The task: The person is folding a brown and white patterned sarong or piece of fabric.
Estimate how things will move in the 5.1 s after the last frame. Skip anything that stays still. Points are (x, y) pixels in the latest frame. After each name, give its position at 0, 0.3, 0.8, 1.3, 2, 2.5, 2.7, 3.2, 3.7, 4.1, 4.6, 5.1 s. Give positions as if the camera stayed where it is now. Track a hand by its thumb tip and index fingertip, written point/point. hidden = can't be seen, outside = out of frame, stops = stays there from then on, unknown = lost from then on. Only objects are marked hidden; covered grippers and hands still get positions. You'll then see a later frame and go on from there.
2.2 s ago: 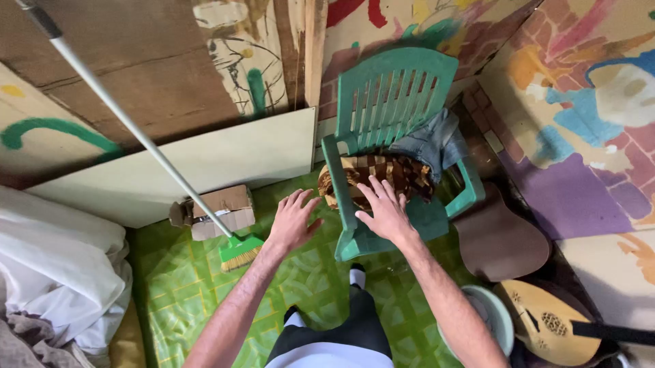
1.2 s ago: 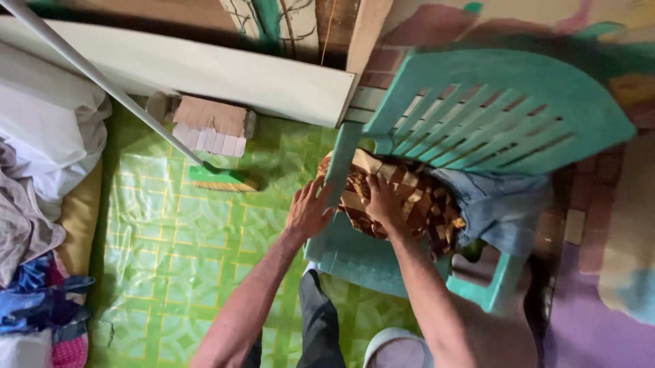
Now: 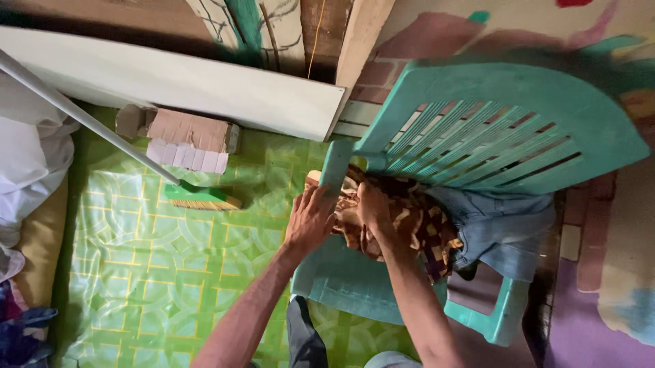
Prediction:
brown patterned sarong with purple trim: (393, 217) (392, 218) (339, 268) outside outside outside outside outside outside outside outside outside
left hand: (333, 219)/(334, 196) (333, 218)/(333, 196) (312, 220)/(308, 206) outside/(23, 342) outside outside outside outside outside outside outside outside
right hand: (362, 197)/(364, 194) (353, 192)/(354, 188) (312, 211)/(308, 199) outside outside outside outside outside outside outside outside outside

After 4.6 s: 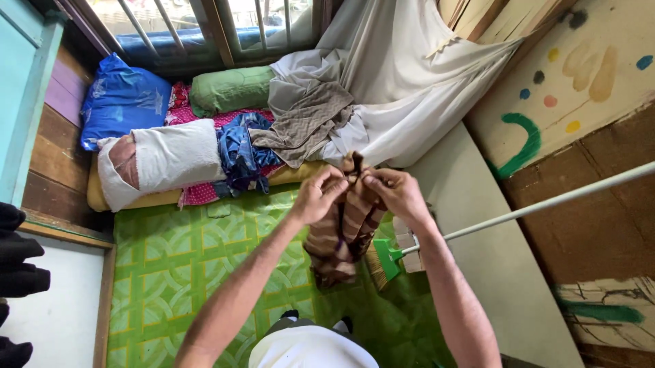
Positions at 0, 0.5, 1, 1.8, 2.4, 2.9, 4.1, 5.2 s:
brown patterned sarong with purple trim: (343, 225) (352, 202) (338, 216) (359, 213) (348, 204) (329, 215) (302, 226) (290, 201)
left hand: (346, 185)/(342, 186) (287, 166)/(281, 165) (303, 163)/(300, 155) (342, 223)/(346, 208) (299, 160)/(295, 145) (351, 158)/(356, 158) (295, 172)/(302, 176) (238, 164)/(242, 163)
right hand: (366, 181)/(362, 174) (498, 139)/(491, 138) (416, 170)/(418, 161) (430, 143)/(426, 138) (440, 169)/(448, 155) (363, 165)/(364, 149) (344, 185)/(341, 182) (397, 163)/(406, 152)

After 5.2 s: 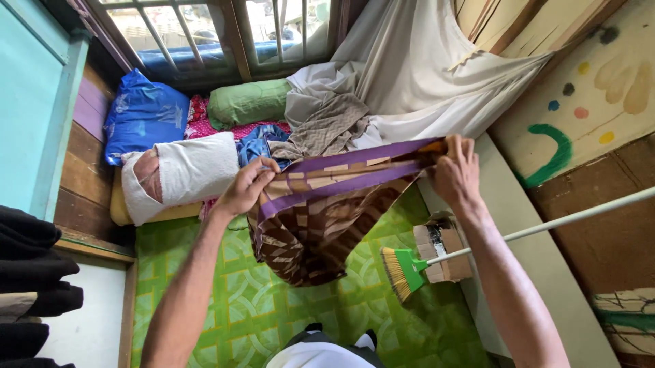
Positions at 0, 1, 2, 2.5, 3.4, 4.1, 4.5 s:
brown patterned sarong with purple trim: (322, 210) (347, 215) (352, 232) (375, 211) (365, 186) (357, 188) (352, 199)
left hand: (274, 173)/(277, 172) (312, 200)/(312, 194) (393, 190)/(394, 192) (398, 171)/(387, 159) (347, 144)/(337, 145) (327, 162)/(315, 156) (318, 185)/(308, 176)
right hand: (428, 171)/(437, 160) (446, 110)/(432, 96) (461, 102)/(467, 105) (470, 119)/(472, 115) (459, 118)/(458, 106) (423, 79)/(417, 85) (396, 111)/(391, 106)

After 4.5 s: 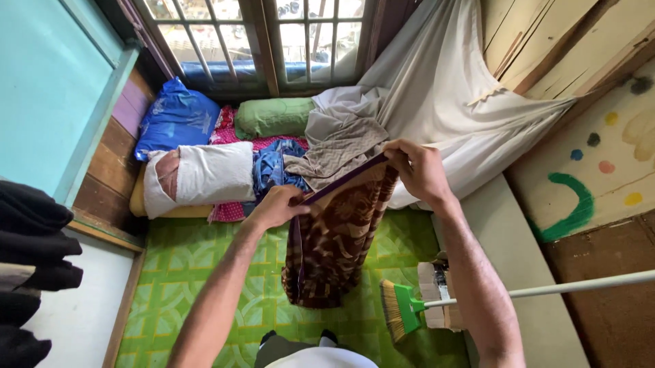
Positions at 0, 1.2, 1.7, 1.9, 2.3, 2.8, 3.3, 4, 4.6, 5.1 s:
brown patterned sarong with purple trim: (336, 233) (314, 238) (330, 214) (329, 216) (322, 202) (285, 195) (256, 197) (231, 212) (223, 211) (186, 214)
left hand: (308, 211)/(301, 201) (307, 181)/(307, 172) (307, 158)/(300, 161) (313, 161)/(304, 161) (267, 119)/(269, 122) (227, 99)/(226, 102) (202, 106)/(192, 113) (161, 120)/(151, 128) (111, 137)/(95, 147) (43, 114)/(37, 125)
right hand: (389, 154)/(385, 148) (339, 162)/(330, 149) (391, 141)/(385, 132) (397, 133)/(391, 125) (371, 147)/(372, 133) (338, 211)/(338, 186) (306, 200)/(296, 192) (245, 226)/(255, 212) (287, 182)/(283, 174) (246, 241)/(240, 231)

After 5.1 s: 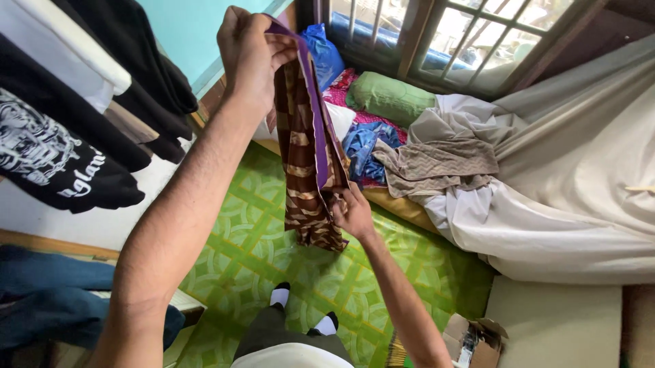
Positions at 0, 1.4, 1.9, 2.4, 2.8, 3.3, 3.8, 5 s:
brown patterned sarong with purple trim: (310, 153) (300, 155) (285, 171) (293, 181) (299, 175) (300, 175) (296, 173) (297, 191)
left hand: (267, 15)/(259, 22) (211, 48)/(219, 42) (206, 48)/(213, 42) (222, 88)/(226, 80) (235, 86)/(239, 81) (246, 84)/(249, 76) (249, 83)/(251, 73) (257, 105)/(259, 99)
right hand: (336, 204)/(336, 192) (388, 163)/(392, 154) (342, 207)/(345, 202) (382, 195)/(377, 189) (378, 218)/(373, 208) (335, 222)/(332, 215) (334, 223)/(331, 213) (342, 208)/(340, 207)

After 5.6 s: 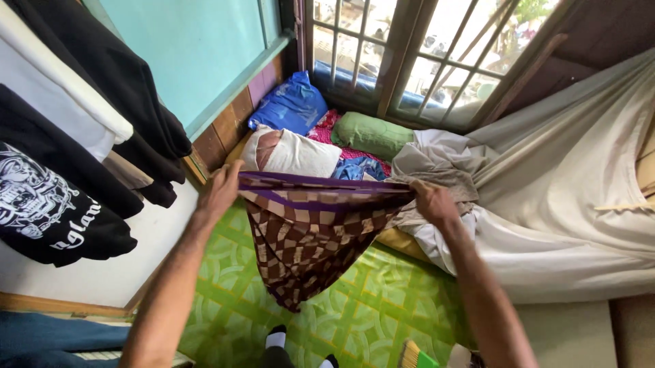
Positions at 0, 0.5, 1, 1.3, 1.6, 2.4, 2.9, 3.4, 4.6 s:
brown patterned sarong with purple trim: (312, 227) (331, 230) (333, 237) (340, 238) (331, 232) (315, 226) (314, 236) (298, 237) (346, 218)
left hand: (233, 173)/(237, 169) (256, 175)/(257, 168) (279, 159)/(281, 152) (295, 171)/(297, 165) (277, 167)/(281, 161) (293, 172)/(296, 168) (292, 185)/(300, 177) (231, 182)/(235, 167) (257, 183)/(258, 176)
right hand: (417, 188)/(411, 186) (422, 219)/(408, 213) (410, 267)/(401, 262) (414, 258)/(417, 248) (425, 244)/(429, 225) (340, 250)/(340, 235) (343, 250)/(336, 223) (361, 250)/(355, 251) (469, 199)/(453, 182)

